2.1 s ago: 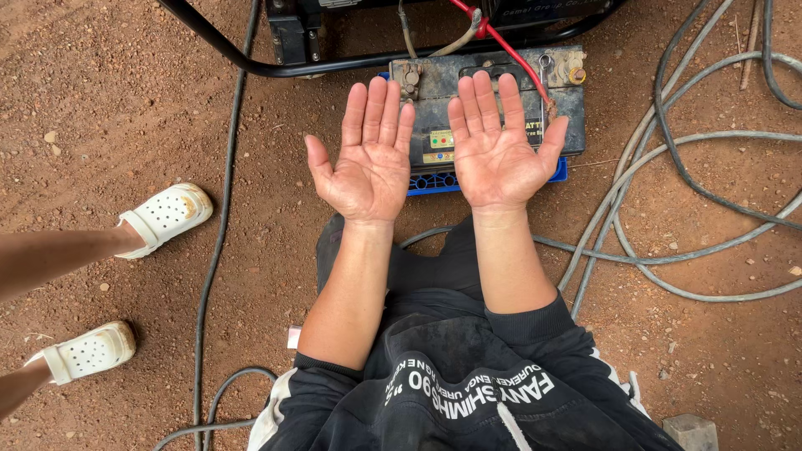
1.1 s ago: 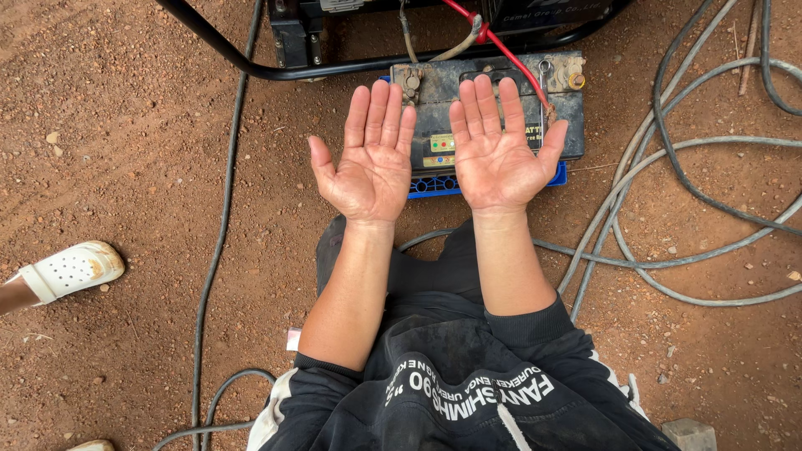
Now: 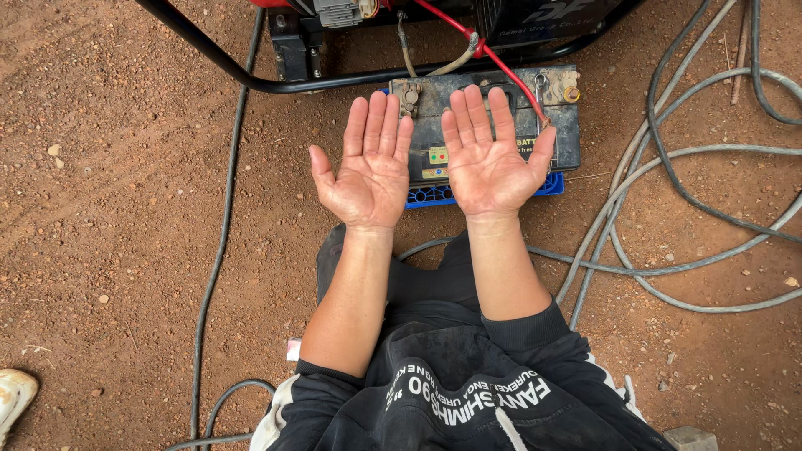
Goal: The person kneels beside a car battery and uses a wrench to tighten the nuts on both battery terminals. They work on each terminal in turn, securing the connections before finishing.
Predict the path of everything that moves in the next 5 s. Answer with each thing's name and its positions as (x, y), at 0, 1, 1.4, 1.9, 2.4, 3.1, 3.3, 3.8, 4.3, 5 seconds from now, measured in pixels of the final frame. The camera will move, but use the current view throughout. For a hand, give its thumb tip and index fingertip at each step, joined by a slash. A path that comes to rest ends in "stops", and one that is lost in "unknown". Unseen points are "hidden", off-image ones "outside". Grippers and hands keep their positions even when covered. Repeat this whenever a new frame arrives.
silver combination wrench: (540, 114) (540, 114) (540, 114) (540, 114) (540, 114) (540, 114) (540, 114) (540, 114) (540, 114) (537, 91)
gray battery cable: (435, 73) (434, 72) (422, 71) (476, 64) (491, 71) (493, 71) (496, 75) (488, 71) (484, 71) (479, 74)
left hand: (309, 145)/(362, 98) (325, 138)/(354, 115) (368, 121)/(375, 114) (424, 131)/(421, 126) (421, 128)/(416, 132) (390, 128)/(388, 114) (403, 130)/(398, 116) (414, 131)/(396, 116) (408, 135)/(392, 110) (406, 117)/(397, 95)
right hand: (555, 128)/(495, 91) (477, 73)/(474, 47) (464, 54)/(460, 53) (441, 130)/(447, 122) (441, 134)/(446, 128) (435, 117)/(438, 113) (431, 115)/(436, 113) (433, 118)/(435, 116) (433, 117)/(430, 113) (499, 114)/(499, 102)

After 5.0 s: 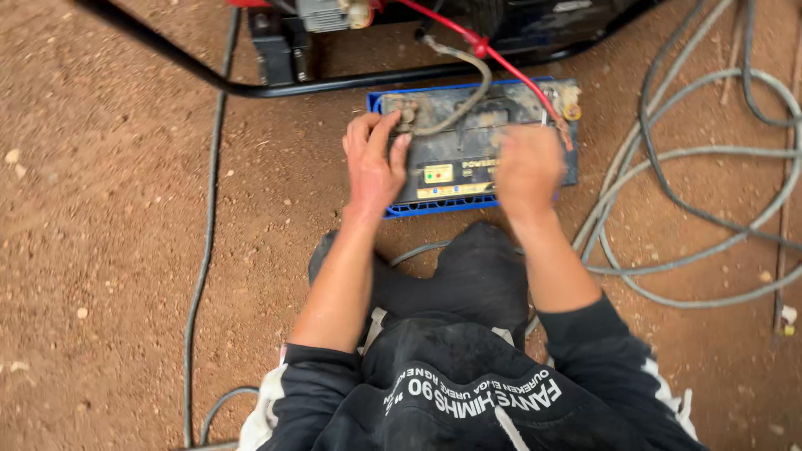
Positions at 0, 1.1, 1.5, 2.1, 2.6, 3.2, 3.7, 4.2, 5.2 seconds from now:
silver combination wrench: (545, 123) (444, 92) (446, 87) (442, 81) (419, 102) (432, 110) (451, 142) (453, 139) (405, 159)
right hand: (501, 139)/(502, 126) (447, 123)/(442, 113) (428, 131)/(438, 128) (425, 122)/(432, 123) (422, 131)/(426, 128) (449, 127)/(443, 116) (467, 144)/(470, 152) (463, 137)/(470, 144) (409, 178)/(401, 182)

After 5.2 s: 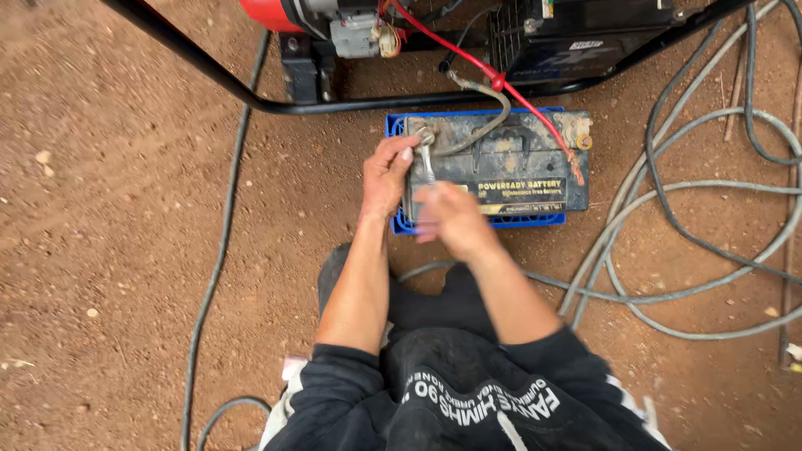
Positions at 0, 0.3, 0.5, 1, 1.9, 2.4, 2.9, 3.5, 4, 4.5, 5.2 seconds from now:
silver combination wrench: (430, 178) (471, 159) (473, 148) (470, 144) (473, 156) (473, 139) (415, 196) (476, 140) (455, 120) (453, 188) (474, 158)
gray battery cable: (503, 115) (503, 119) (504, 118) (508, 106) (504, 120) (496, 96) (506, 119) (496, 104) (488, 137) (510, 122) (507, 121)
right hand: (429, 196)/(420, 200) (477, 160)/(487, 167) (475, 150)/(485, 150) (474, 141)/(495, 148) (476, 159)/(493, 165) (474, 137)/(499, 138) (406, 206)/(402, 206) (483, 140)/(495, 141) (457, 113)/(462, 111) (450, 200)/(460, 203) (482, 162)/(489, 172)

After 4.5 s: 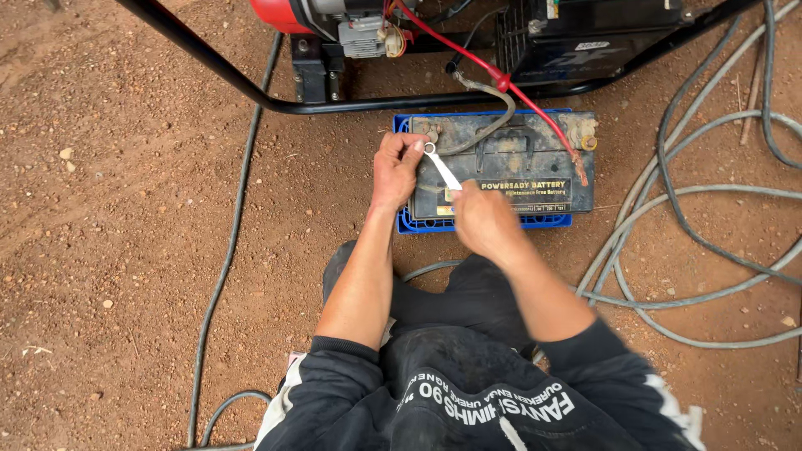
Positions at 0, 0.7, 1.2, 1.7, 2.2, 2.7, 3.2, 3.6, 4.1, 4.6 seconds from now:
silver combination wrench: (454, 184) (474, 154) (461, 176) (478, 141) (440, 102) (452, 112) (462, 120) (512, 103) (589, 104) (531, 58)
gray battery cable: (506, 116) (504, 114) (504, 116) (500, 95) (484, 127) (478, 69) (519, 96) (529, 77) (504, 99) (504, 99)
red battery cable: (506, 85) (506, 85) (506, 85) (506, 85) (506, 85) (506, 85) (506, 85) (506, 85) (513, 78) (503, 67)
left hand: (421, 145)/(426, 142) (416, 140)/(424, 140) (417, 142)/(427, 139) (429, 148)/(428, 143) (430, 157)/(428, 131) (433, 159)/(428, 149) (434, 150)/(430, 145) (452, 152)/(425, 150) (428, 126)/(415, 130) (498, 167)/(494, 120)
right hand: (451, 196)/(460, 199) (482, 158)/(490, 168) (468, 176)/(474, 190) (477, 149)/(496, 143) (439, 115)/(440, 77) (441, 109)/(447, 111) (453, 143)/(458, 144) (516, 128)/(513, 128) (572, 141)/(591, 138) (520, 109)/(515, 112)

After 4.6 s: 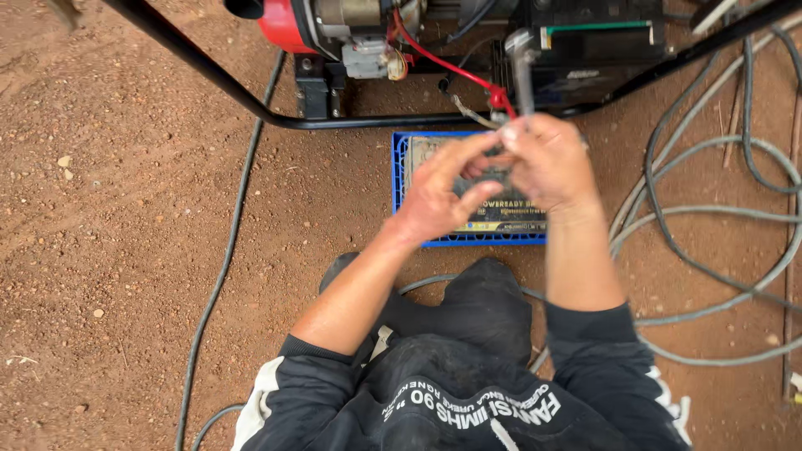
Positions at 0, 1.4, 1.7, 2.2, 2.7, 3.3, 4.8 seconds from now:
silver combination wrench: (524, 88) (453, 145) (451, 140) (448, 148) (442, 150) (441, 152) (466, 161)
left hand: (492, 189)/(488, 145) (416, 177)/(415, 162) (415, 166)/(417, 162) (417, 171)/(413, 166) (411, 166)/(409, 167) stops
right hand: (513, 134)/(508, 137) (450, 166)/(455, 163) (443, 166)/(446, 167) (452, 173)/(449, 166) (445, 172)/(448, 161) (450, 172)/(455, 160) (469, 165)/(476, 162)

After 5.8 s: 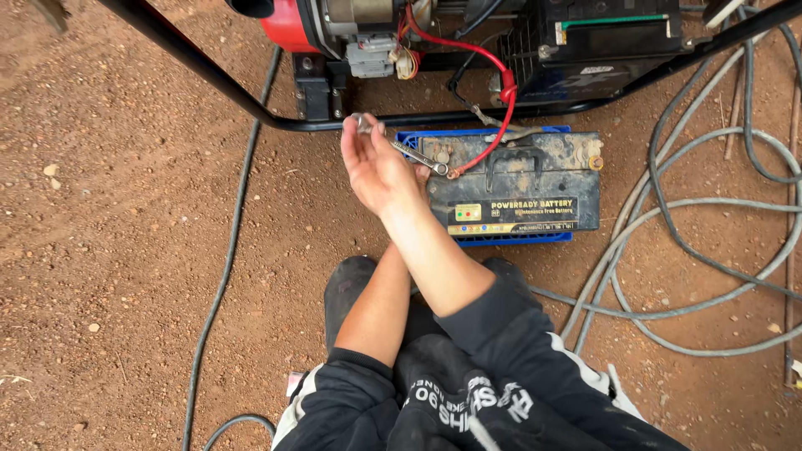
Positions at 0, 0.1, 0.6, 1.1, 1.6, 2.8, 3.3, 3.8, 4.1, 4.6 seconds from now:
silver combination wrench: (403, 149) (399, 140) (428, 182) (429, 179) (425, 168) (425, 163) (425, 168) (422, 167) (426, 167) (486, 175)
left hand: (426, 158)/(409, 154) (432, 166)/(422, 162) (423, 165)/(422, 170) stops
right hand: (384, 125)/(365, 116) (372, 122)/(358, 117) (453, 182)/(440, 163) (446, 179)/(445, 163) (435, 176)/(450, 166) (433, 174)/(438, 160) (432, 169)/(445, 164) (431, 169)/(444, 166) (442, 174)/(439, 165) (492, 175)/(497, 181)

